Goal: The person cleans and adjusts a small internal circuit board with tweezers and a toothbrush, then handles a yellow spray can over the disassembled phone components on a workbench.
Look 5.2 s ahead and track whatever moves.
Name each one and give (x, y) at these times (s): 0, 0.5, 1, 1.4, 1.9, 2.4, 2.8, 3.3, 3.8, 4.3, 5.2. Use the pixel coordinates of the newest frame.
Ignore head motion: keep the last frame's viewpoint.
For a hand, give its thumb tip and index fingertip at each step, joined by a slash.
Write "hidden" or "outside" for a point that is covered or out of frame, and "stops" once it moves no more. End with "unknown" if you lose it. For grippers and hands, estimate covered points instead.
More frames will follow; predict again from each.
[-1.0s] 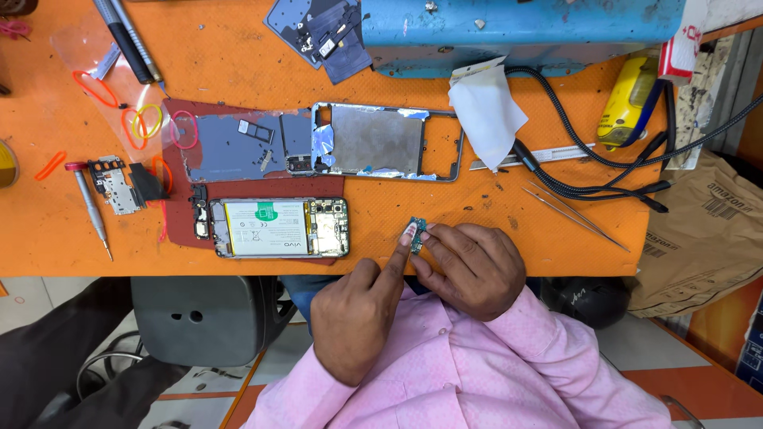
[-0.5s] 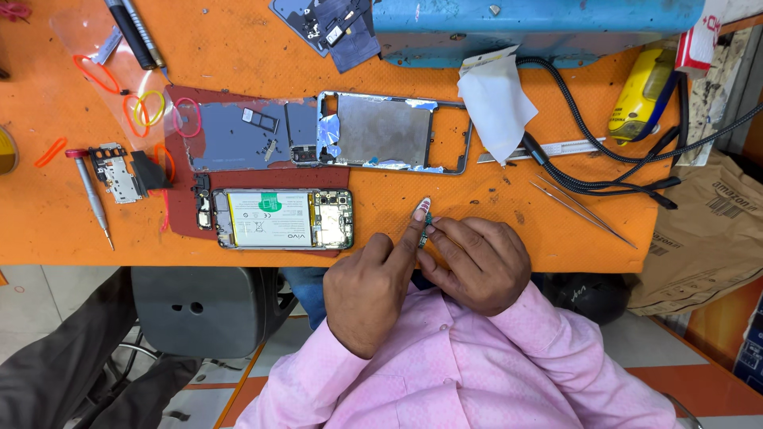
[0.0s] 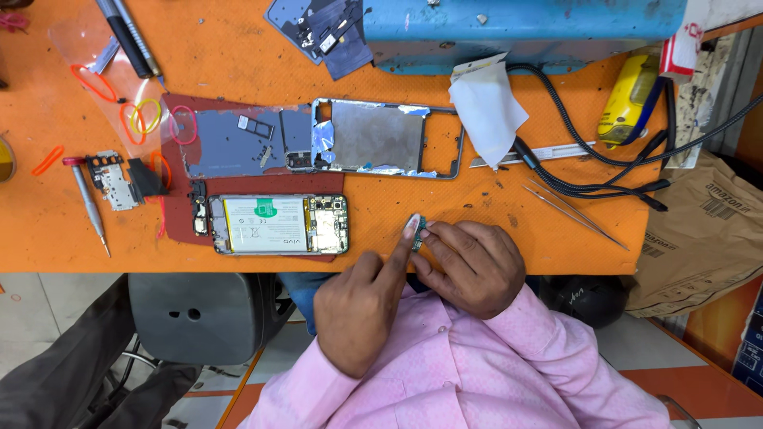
small green circuit board: (421, 234) (417, 232) (411, 244) (412, 245) (412, 244) (415, 244) (416, 244) (416, 245) (417, 246) (431, 250) (393, 241)
pink and white toothbrush: (410, 228) (401, 256) (390, 244) (401, 235) (394, 251) (399, 238) (403, 232) (400, 244) (206, 246) outside outside
yellow spray can: (5, 160) (5, 160) (5, 160) (5, 160) (5, 160) (5, 160) (5, 160) (5, 160) (5, 160) (5, 160) outside
left hand: (403, 273)/(412, 230) (391, 293)/(398, 255) (388, 278)/(385, 239) (393, 276)/(396, 237) (389, 284)/(393, 246) (391, 277)/(396, 240) (391, 275)/(399, 237) (390, 284)/(398, 245) (212, 265)/(193, 236) outside unknown
right hand: (419, 253)/(428, 234) (419, 250)/(430, 232) (425, 259)/(427, 232) (421, 253)/(424, 238) (418, 253)/(426, 237) (420, 252)/(426, 236) (421, 251)/(427, 236) (420, 253)/(428, 238) (427, 256)/(435, 239) (443, 255)/(450, 242) (404, 251)/(409, 232)

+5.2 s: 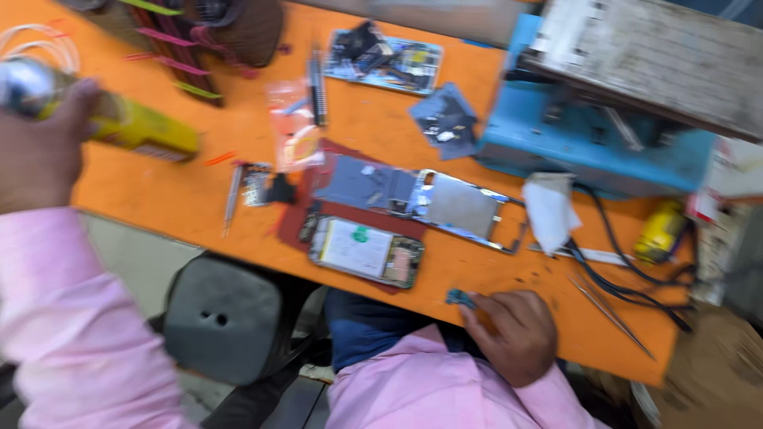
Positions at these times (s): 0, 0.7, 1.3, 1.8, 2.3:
pink and white toothbrush: (165, 111) (200, 57) (321, 51) (327, 71) (334, 95)
yellow spray can: (240, 124) (294, 88) (371, 95) (382, 97) (382, 97)

